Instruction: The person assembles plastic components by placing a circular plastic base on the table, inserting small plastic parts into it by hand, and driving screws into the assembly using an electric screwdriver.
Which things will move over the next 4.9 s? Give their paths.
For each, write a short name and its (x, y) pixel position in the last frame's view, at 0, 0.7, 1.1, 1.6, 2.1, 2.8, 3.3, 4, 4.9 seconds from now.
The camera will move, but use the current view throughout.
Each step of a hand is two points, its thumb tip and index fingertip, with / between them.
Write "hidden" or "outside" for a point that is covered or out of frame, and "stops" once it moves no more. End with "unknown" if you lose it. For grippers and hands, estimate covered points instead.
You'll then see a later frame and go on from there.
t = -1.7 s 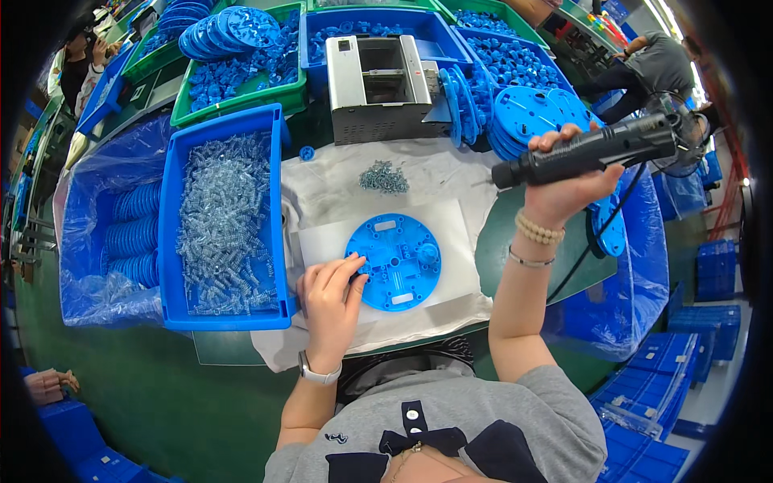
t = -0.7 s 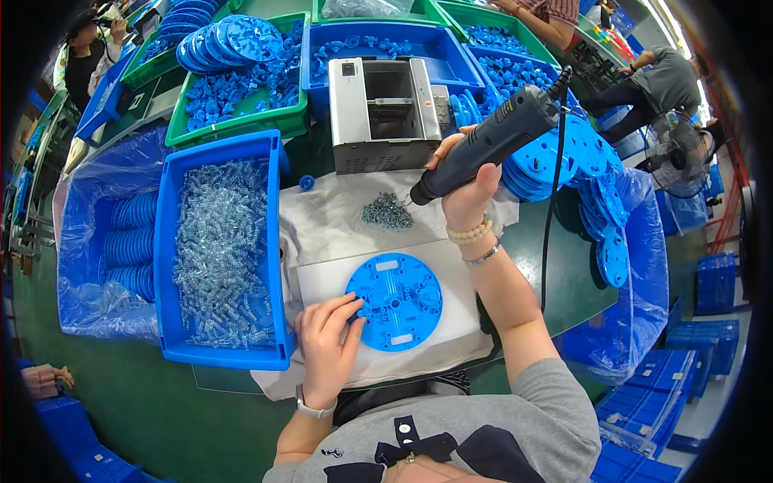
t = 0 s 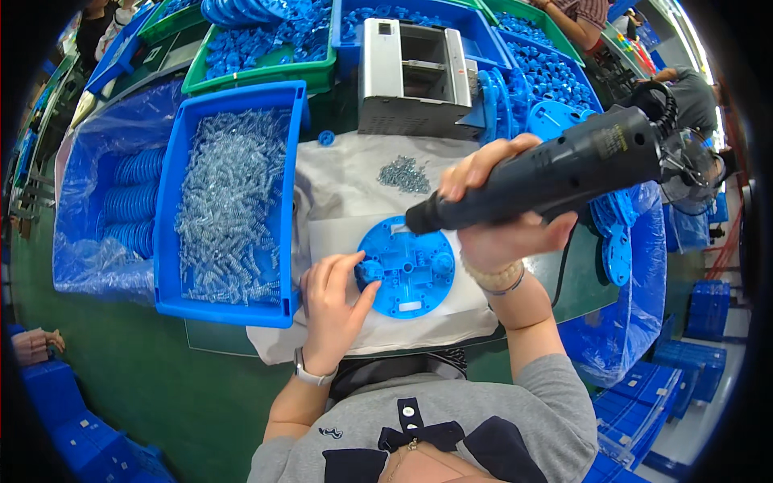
black electric screwdriver: (543, 173) (479, 204) (478, 209) (454, 230) (435, 251) (510, 143) (545, 164) (561, 230) (557, 245)
right hand: (585, 231)/(509, 134) (507, 270)/(424, 177) (496, 296)/(413, 187) (438, 322)/(370, 216) (413, 334)/(359, 263) (492, 186)/(483, 117) (557, 214)/(516, 127) (581, 293)/(514, 202) (569, 310)/(507, 216)

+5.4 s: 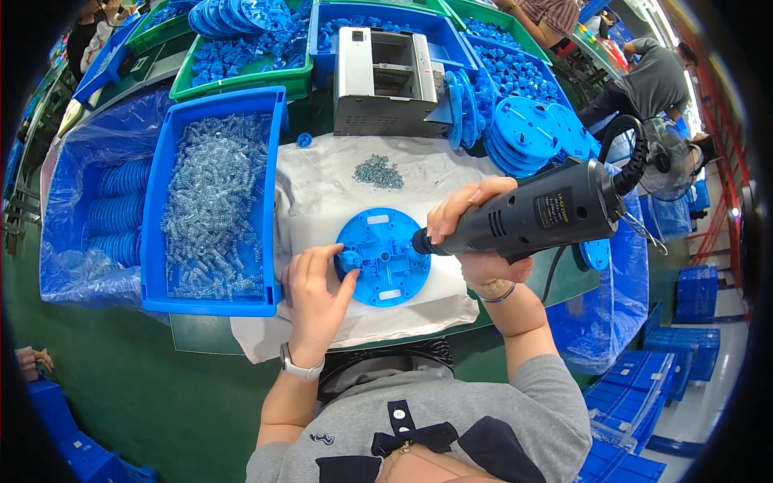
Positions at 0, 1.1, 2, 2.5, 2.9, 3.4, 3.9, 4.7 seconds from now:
black electric screwdriver: (522, 214) (511, 212) (499, 226) (538, 183) (473, 125) (483, 124) (493, 193) (470, 204)
right hand: (539, 279)/(470, 195) (523, 285)/(448, 194) (507, 288)/(435, 210) (565, 249)/(500, 156) (471, 158)/(445, 109) (486, 157)/(456, 105) (549, 246)/(451, 172) (511, 275)/(414, 190)

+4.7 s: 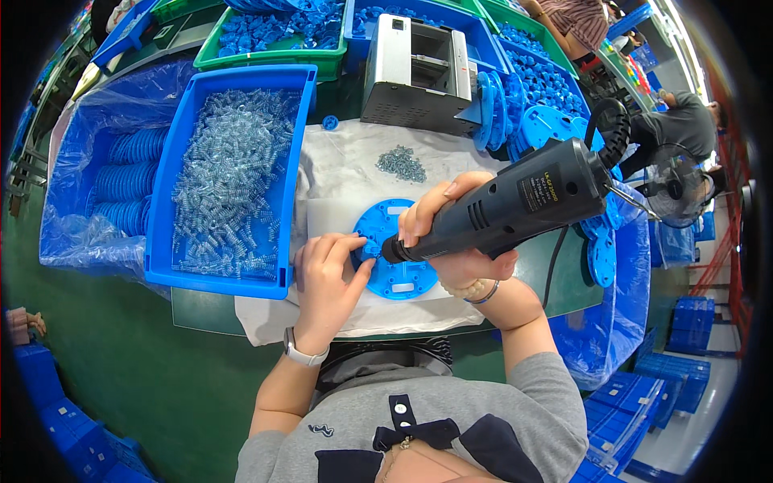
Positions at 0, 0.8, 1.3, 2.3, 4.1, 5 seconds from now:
black electric screwdriver: (501, 205) (473, 264) (533, 141) (542, 155) (561, 232) (552, 266)
right hand: (534, 280)/(446, 185) (488, 347)/(414, 250) (543, 187)/(509, 114) (560, 197)/(522, 119) (592, 286)/(542, 205) (539, 330)/(508, 230)

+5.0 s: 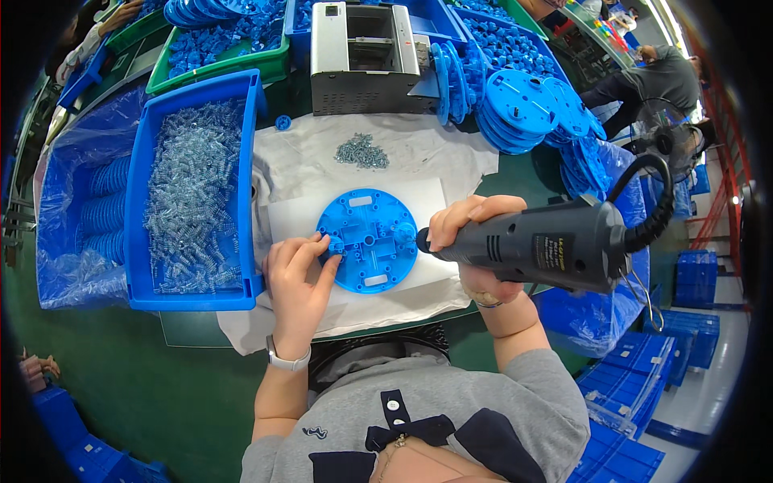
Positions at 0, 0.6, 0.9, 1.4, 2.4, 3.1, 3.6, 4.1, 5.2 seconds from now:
black electric screwdriver: (525, 244) (580, 236) (495, 207) (460, 203) (471, 218) stops
round blue plastic base: (367, 240) (367, 240) (367, 240) (367, 240) (495, 272) (631, 192) (593, 161) stops
round blue plastic base: hidden hidden outside outside outside outside outside outside (234, 5)
right hand: (514, 318)/(472, 210) (616, 301)/(562, 199) (485, 243)/(499, 201) (463, 233)/(477, 206) (530, 270)/(526, 256) (642, 215)/(645, 206) (605, 170)/(607, 167) (609, 162)/(614, 159) (497, 72)/(496, 66)

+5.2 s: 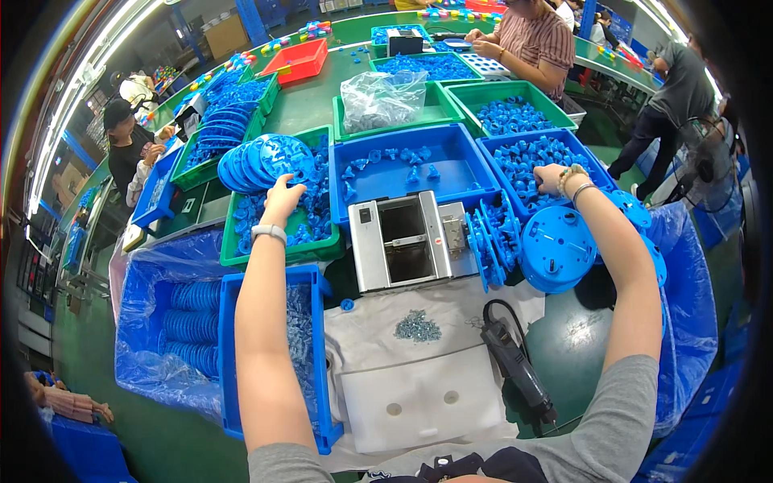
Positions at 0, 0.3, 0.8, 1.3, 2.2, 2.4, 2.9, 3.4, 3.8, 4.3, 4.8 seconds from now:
round blue plastic base: (285, 161) (286, 158) (273, 159) (335, 327) (421, 401) (417, 402) (405, 406) (422, 404) stops
small blue plastic cap: hidden hidden (547, 149) (540, 195) (468, 418) (449, 425) (448, 430) (446, 420) (437, 430) (437, 433) (438, 421)
small blue plastic cap: hidden hidden hidden hidden (477, 404) (459, 409) (455, 411) (456, 401) (450, 408) (450, 412) (451, 402)
left hand: (302, 188)/(290, 177) (306, 172)/(300, 168) (265, 178)/(263, 173) (308, 372)/(304, 363) (401, 426)/(398, 419) (397, 428)/(395, 423) (404, 444)/(390, 448) (414, 427)/(408, 393) (418, 441)/(397, 409) (415, 430)/(405, 399) (422, 429)/(404, 397)
right hand: (539, 191)/(537, 182) (538, 189)/(536, 184) (545, 160)/(543, 155) (549, 202)/(540, 208) (470, 425)/(465, 414) (455, 431)/(451, 417) (451, 433)/(446, 421) (447, 425)/(443, 412) (446, 434)/(438, 421) (446, 435)/(439, 422) (445, 426)/(439, 411)

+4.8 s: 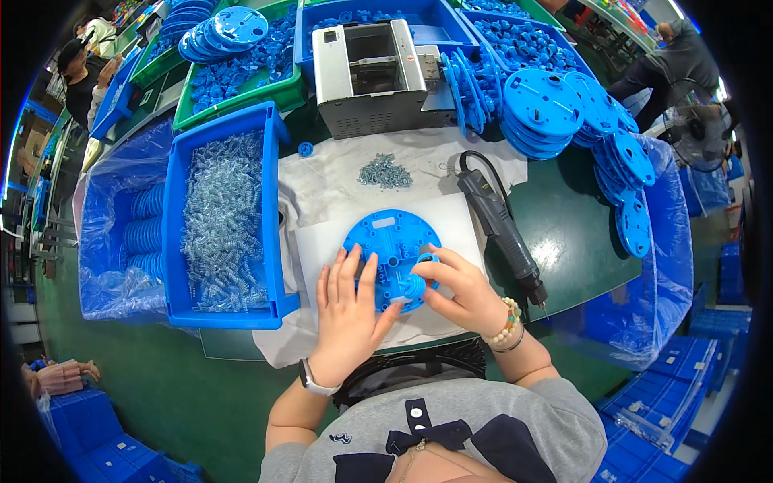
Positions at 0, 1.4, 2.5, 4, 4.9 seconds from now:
small blue plastic cap: (412, 286) (359, 267) (357, 268) hidden (339, 278)
small blue plastic cap: (426, 261) (426, 254) (428, 255) (432, 249) (398, 265)
left hand: (392, 304)/(370, 258) (356, 278)/(352, 264) (360, 288)/(351, 268) (393, 314)/(367, 265) (278, 288)/(267, 274)
right hand: (420, 294)/(413, 272) (430, 260)/(433, 253) (429, 263)/(432, 253) (432, 259)/(436, 247) (423, 314)/(416, 301)

